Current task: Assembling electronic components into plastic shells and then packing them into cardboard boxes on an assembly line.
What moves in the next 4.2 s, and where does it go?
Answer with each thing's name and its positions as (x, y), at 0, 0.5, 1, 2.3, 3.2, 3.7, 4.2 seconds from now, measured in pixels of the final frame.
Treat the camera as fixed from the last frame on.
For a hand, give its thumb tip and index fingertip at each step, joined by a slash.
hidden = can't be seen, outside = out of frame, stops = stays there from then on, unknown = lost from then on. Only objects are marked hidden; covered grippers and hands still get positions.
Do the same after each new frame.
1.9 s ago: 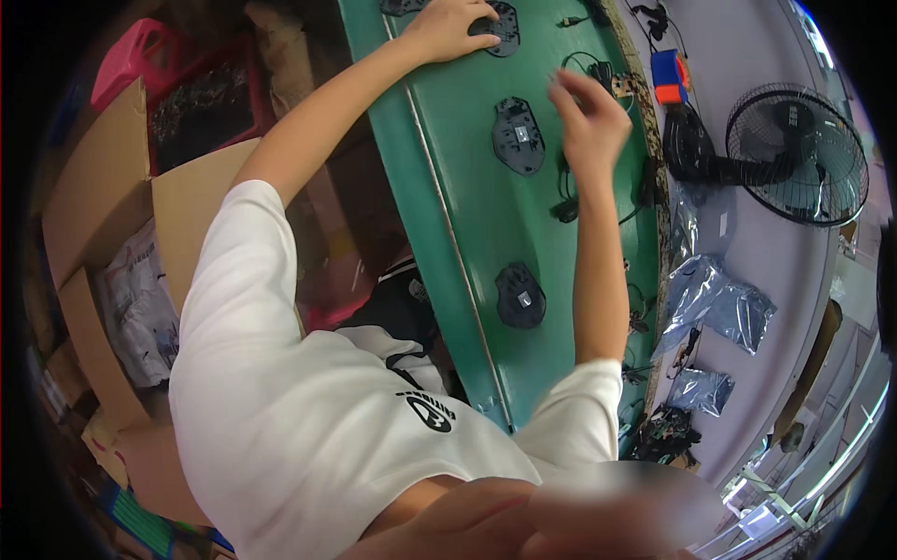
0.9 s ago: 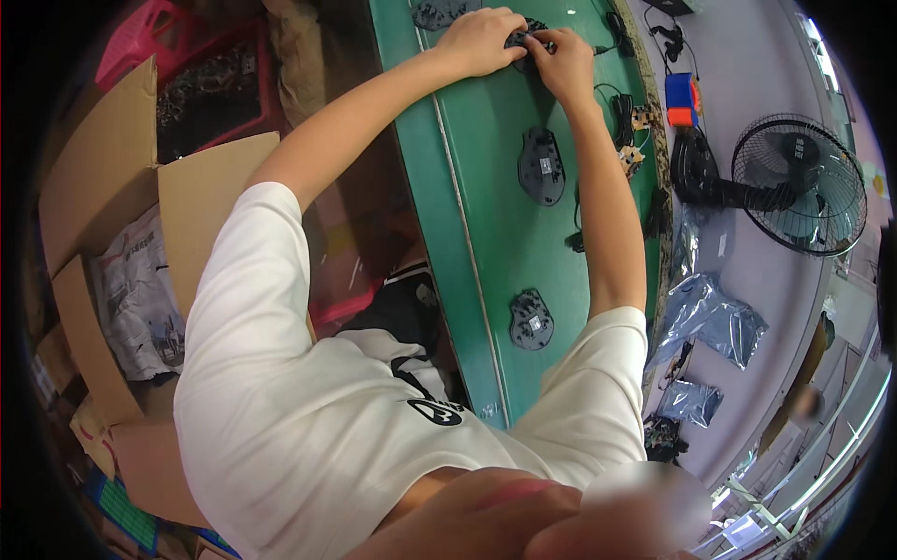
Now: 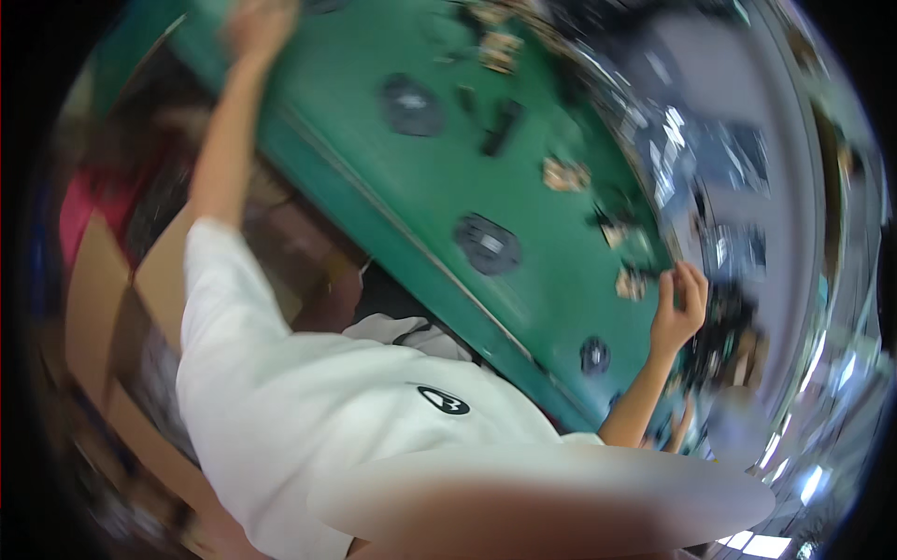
black plastic mouse shell: (233, 29) (228, 13) (223, 7) outside outside outside hidden
left hand: outside (217, 21)/outside (209, 14)/outside outside outside (226, 6)/(215, 11) (305, 93)/(305, 60)
right hand: (667, 270)/(676, 261) (666, 212)/(674, 211) (676, 207)/(676, 206) outside outside (568, 399)/(583, 396) (588, 364)/(622, 351)

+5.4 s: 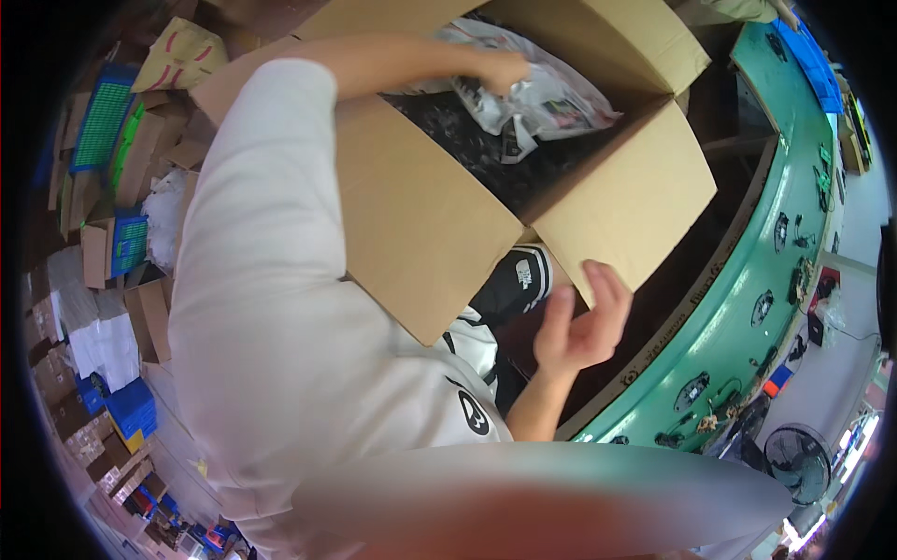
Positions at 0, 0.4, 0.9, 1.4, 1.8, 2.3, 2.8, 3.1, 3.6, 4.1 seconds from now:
sheet of newspaper: (526, 91) (663, 196) (516, 151) (337, 153) (284, 270) hidden hidden hidden hidden hidden
left hand: (513, 90)/(523, 82) (757, 234)/(792, 220) (443, 243)/(393, 143) (281, 187)/(301, 170) (272, 260)/(272, 247) (224, 233)/(240, 223) outside (494, 108)/(490, 80) (488, 77)/(489, 73) (661, 106)/(647, 94)
right hand: (562, 280)/(595, 262) (580, 154)/(619, 104) (401, 341)/(420, 271) (272, 233)/(272, 186) (407, 230)/(412, 202) (503, 246)/(515, 229) (527, 291)/(530, 285) (558, 311)/(559, 305) (539, 330)/(540, 325) (679, 245)/(721, 236)

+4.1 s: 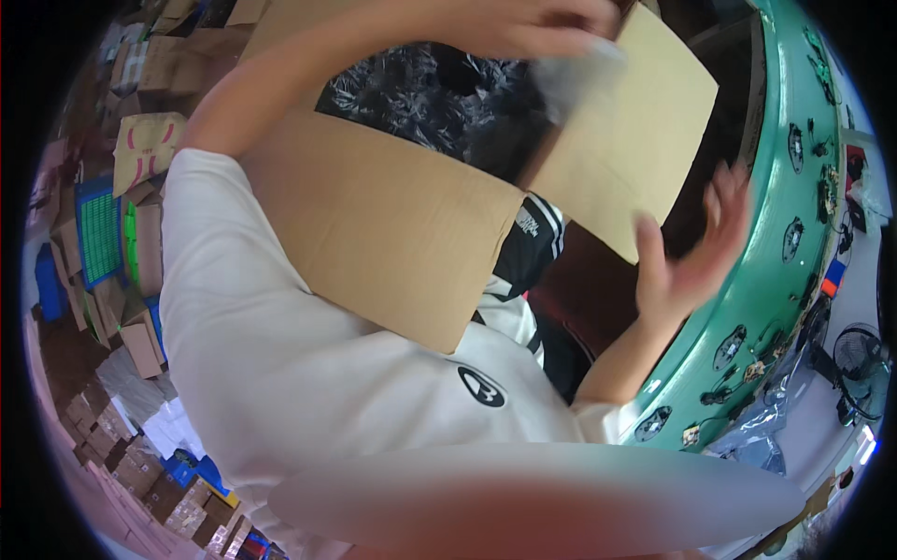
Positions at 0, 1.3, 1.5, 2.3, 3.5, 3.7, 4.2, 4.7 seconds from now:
bunch of clear plastic bags: (575, 77) (594, 211) (597, 256) (620, 325) (672, 237) (666, 230) (666, 196) (542, 84)
left hand: (590, 43)/(571, 34) (504, 6)/(502, 0) outside (500, 12)/(502, 9) (461, 133)/(466, 119) (468, 116)/(472, 112) (464, 41)/(461, 34) (477, 9)/(483, 3)
right hand: (666, 198)/(713, 173) (594, 223)/(600, 206) (593, 264)/(601, 248) (619, 307)/(622, 295) (660, 228)/(666, 220) (656, 223)/(663, 217) (650, 191)/(663, 177) (556, 112)/(559, 79)

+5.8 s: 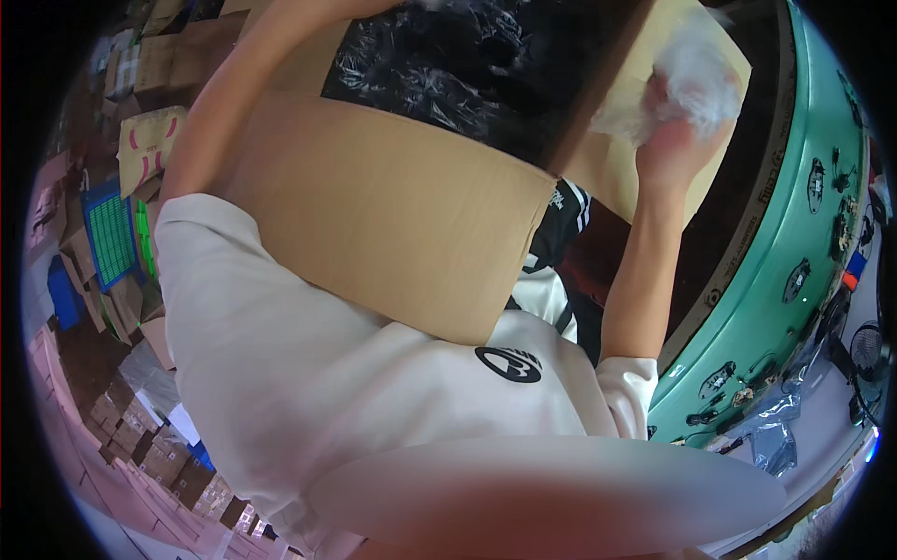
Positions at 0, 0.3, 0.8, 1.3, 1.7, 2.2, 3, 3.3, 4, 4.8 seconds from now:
bunch of clear plastic bags: (687, 84) (699, 136) (517, 352) (734, 165) (724, 208) (668, 113) (689, 92) (621, 63) (688, 64) (720, 127)
left hand: outside (561, 50)/(547, 43) (546, 34)/(545, 35) (704, 134)/(686, 122) (486, 129)/(483, 110) (594, 50)/(586, 47) (531, 82)/(526, 73) (583, 56)/(591, 51) (558, 37)/(554, 27) (540, 50)/(538, 43)
right hand: (663, 57)/(681, 44) (689, 108)/(690, 98) (530, 354)/(527, 326) (707, 137)/(730, 122) (722, 174)/(727, 166) (647, 92)/(671, 89) (657, 82)/(687, 66) (607, 63)/(636, 26) (638, 54)/(670, 29) (702, 103)/(715, 97)

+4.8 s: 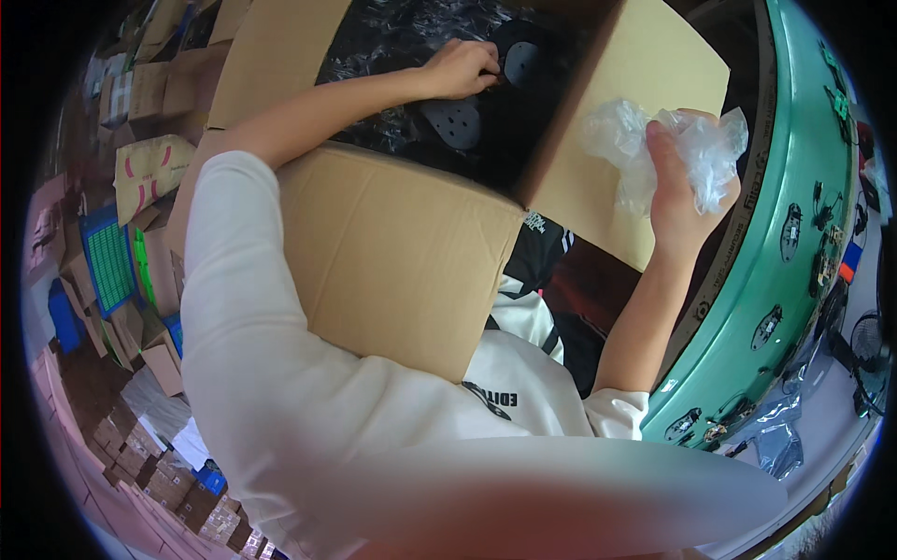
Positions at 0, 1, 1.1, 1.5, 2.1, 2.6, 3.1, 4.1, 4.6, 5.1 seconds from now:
bunch of clear plastic bags: (673, 151) (682, 64) (723, 112) (646, 285) (579, 383) (610, 417) (659, 352) (661, 350) (648, 158) (628, 138)
left hand: (492, 80)/(491, 71) outside (516, 5)/(519, 0) (465, 91)/(467, 82) (465, 48)/(466, 40) (538, 113)/(538, 99) (488, 78)/(491, 73) (479, 98)/(482, 88) (541, 81)/(544, 66) (608, 100)/(613, 91)
right hand: (650, 127)/(665, 117) (678, 53)/(677, 48) (756, 106)/(756, 99) (638, 262)/(657, 261) (575, 379)/(596, 375) (587, 399)/(645, 385) (672, 336)/(690, 338) (670, 333)/(687, 331) (598, 161)/(643, 89) (606, 132)/(638, 95)

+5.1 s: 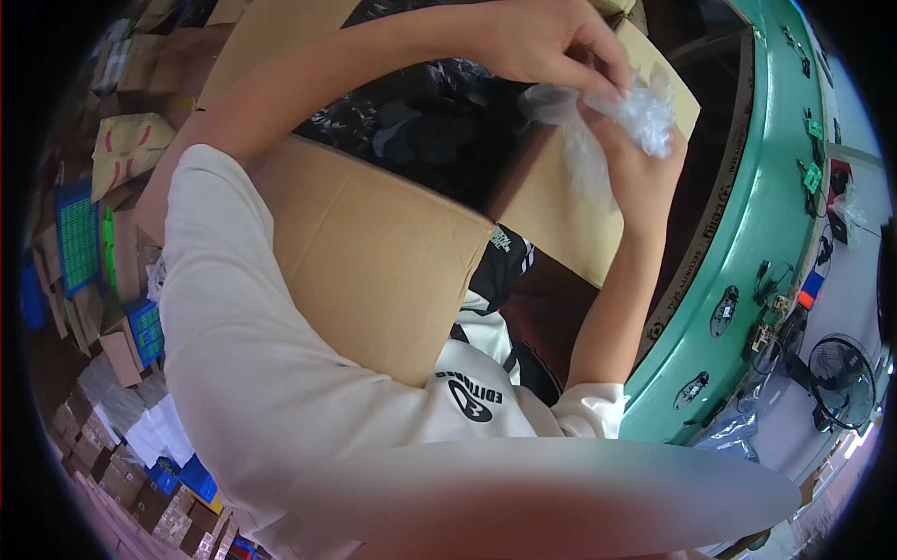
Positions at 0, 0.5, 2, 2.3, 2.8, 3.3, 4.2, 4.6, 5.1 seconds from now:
bunch of clear plastic bags: (617, 119) (673, 199) (642, 81) (671, 117) (617, 60) (676, 95) (653, 64) (217, 378) (286, 220)
left hand: (602, 85)/(606, 80) (487, 68)/(488, 61) (588, 44)/(592, 39) (518, 39)/(522, 26) (611, 24)/(611, 20) (553, 16)/(553, 12) (591, 5)/(593, 4) (263, 492)/(188, 473) (277, 231)/(279, 218)
right hand: (599, 109)/(628, 83) (671, 173)/(696, 167) (630, 92)/(650, 73) (655, 99)/(671, 92) (602, 61)/(620, 35) (650, 82)/(668, 71) (624, 65)/(667, 29) (226, 316)/(185, 222) (282, 237)/(284, 222)

